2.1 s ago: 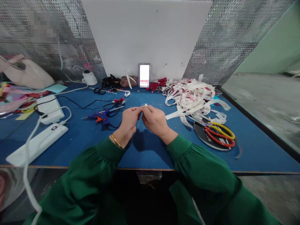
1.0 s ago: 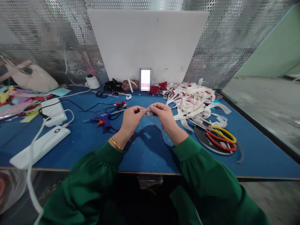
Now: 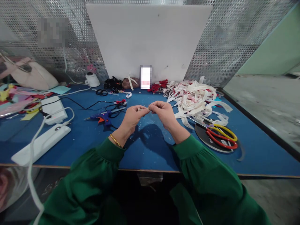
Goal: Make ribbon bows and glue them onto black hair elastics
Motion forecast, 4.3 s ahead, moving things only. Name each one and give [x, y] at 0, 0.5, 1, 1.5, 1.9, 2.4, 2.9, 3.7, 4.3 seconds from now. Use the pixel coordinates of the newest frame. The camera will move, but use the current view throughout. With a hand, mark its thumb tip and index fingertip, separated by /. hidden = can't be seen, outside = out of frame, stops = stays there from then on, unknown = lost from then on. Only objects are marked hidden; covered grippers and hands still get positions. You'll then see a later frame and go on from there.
left hand: [152, 110]/[147, 112] [152, 111]/[149, 112] [151, 108]/[149, 110] [149, 107]/[147, 109] [145, 102]/[146, 107] [146, 107]/[146, 108] [148, 101]/[147, 110] [147, 103]/[145, 107] [149, 106]/[146, 109]

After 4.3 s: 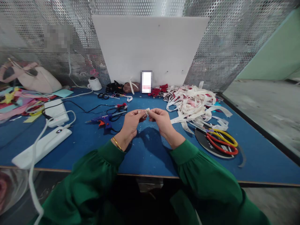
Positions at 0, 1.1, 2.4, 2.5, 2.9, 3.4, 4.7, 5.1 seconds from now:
left hand: [149, 111]/[146, 113] [152, 113]/[150, 115] [146, 108]/[145, 117] [147, 109]/[145, 117] [147, 112]/[146, 116] [147, 113]/[145, 118] [137, 118]/[140, 121] [139, 119]/[141, 122]
right hand: [147, 111]/[148, 115] [151, 109]/[152, 111] [142, 123]/[141, 121] [141, 125]/[139, 122] [141, 126]/[140, 124] [142, 125]/[140, 125] [119, 95]/[119, 95] [121, 88]/[119, 87]

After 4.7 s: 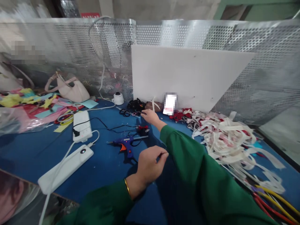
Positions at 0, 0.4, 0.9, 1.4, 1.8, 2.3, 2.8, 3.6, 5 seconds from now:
blue hot glue gun: [125, 144] [125, 144] [125, 144] [125, 144] [125, 144] [125, 144] [126, 142] [151, 139] [199, 147]
bunch of black hair elastics: hidden hidden [135, 104] [148, 104] [168, 154] [172, 158] [172, 159] [175, 164] [175, 164]
left hand: [166, 154]/[169, 158] [169, 156]/[171, 161] [161, 156]/[165, 161] [164, 152]/[166, 157] [149, 134]/[151, 136] [130, 151]/[123, 156] [138, 149]/[127, 154] [155, 163]/[148, 162] [143, 128]/[140, 129]
right hand: [142, 114]/[141, 113] [145, 107]/[142, 105] [137, 106]/[135, 106] [150, 104]/[147, 102] [172, 154]/[166, 151] [179, 157]/[175, 151] [182, 155]/[175, 150] [178, 158]/[173, 148] [198, 151]/[190, 149]

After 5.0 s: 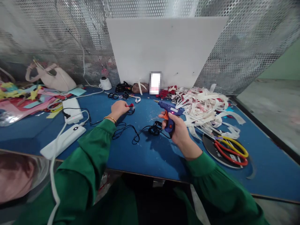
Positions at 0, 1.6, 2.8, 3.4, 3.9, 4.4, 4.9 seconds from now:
blue hot glue gun: [171, 111] [167, 111] [167, 111] [180, 105] [181, 112] [176, 114] [175, 114]
single black hair elastic: hidden hidden hidden [160, 125] [157, 115] [161, 122] [165, 123]
hair elastic with red bow: [130, 108] [121, 103] stops
left hand: [129, 108]/[128, 109] [138, 106]/[136, 107] [115, 96]/[118, 97] [157, 124]/[160, 123] [156, 118]/[156, 119] [159, 119]/[159, 124] [162, 123]/[165, 124]
right hand: [168, 113]/[164, 114] [165, 115]/[161, 115] [165, 115]/[160, 115] [178, 109]/[173, 108] [174, 117]/[171, 116] [166, 122]/[168, 125] [168, 120]/[169, 120]

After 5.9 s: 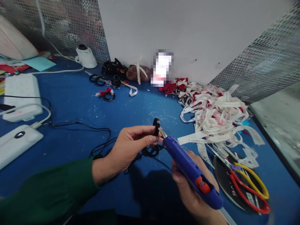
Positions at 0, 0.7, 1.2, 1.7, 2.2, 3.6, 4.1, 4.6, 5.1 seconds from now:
blue hot glue gun: [190, 169] [191, 168] [191, 169] [191, 169] [191, 169] [190, 169] [189, 167] [203, 144] [183, 133]
single black hair elastic: [157, 126] [154, 125] [154, 125] [154, 125] [153, 125] [155, 127] [153, 123] [146, 118] [140, 113]
left hand: [160, 137]/[161, 131] [158, 136]/[159, 131] [158, 135]/[158, 131] [157, 135]/[158, 129] [157, 134]/[154, 129] [156, 135]/[154, 132] [153, 130]/[149, 128] [146, 122]/[143, 120] [140, 118]/[136, 114]
right hand: [171, 173]/[175, 164] [172, 172]/[176, 169] [173, 170]/[176, 167] [174, 171]/[176, 167] [173, 172]/[177, 171] [172, 171]/[176, 165] [171, 169]/[176, 166] [193, 148]/[182, 148] [180, 136]/[177, 135]

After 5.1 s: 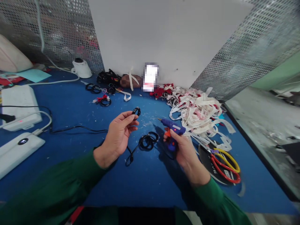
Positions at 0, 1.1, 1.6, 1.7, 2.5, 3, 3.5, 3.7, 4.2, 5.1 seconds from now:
blue hot glue gun: [172, 128] [163, 129] stops
single black hair elastic: [136, 112] [133, 111] [138, 114] [138, 114] [148, 124] [154, 127] [155, 128] stops
white ribbon bow: hidden hidden hidden hidden [174, 117] [161, 132] [156, 134] stops
left hand: [136, 116]/[133, 114] [131, 113]/[130, 110] [136, 116]/[134, 115] [136, 117]/[134, 115] [147, 128]/[146, 123] [153, 133]/[151, 128] [155, 137]/[155, 132] [156, 138]/[156, 133] [152, 134]/[156, 134] [156, 139]/[154, 137]
right hand: [169, 129]/[168, 130] [173, 93]/[171, 94] [170, 88]/[168, 88] [170, 87]/[168, 88] [175, 117]/[174, 117] [163, 133]/[163, 133] [161, 134]/[163, 136] [160, 134]/[162, 136] [159, 134]/[163, 137] [158, 136]/[162, 126]

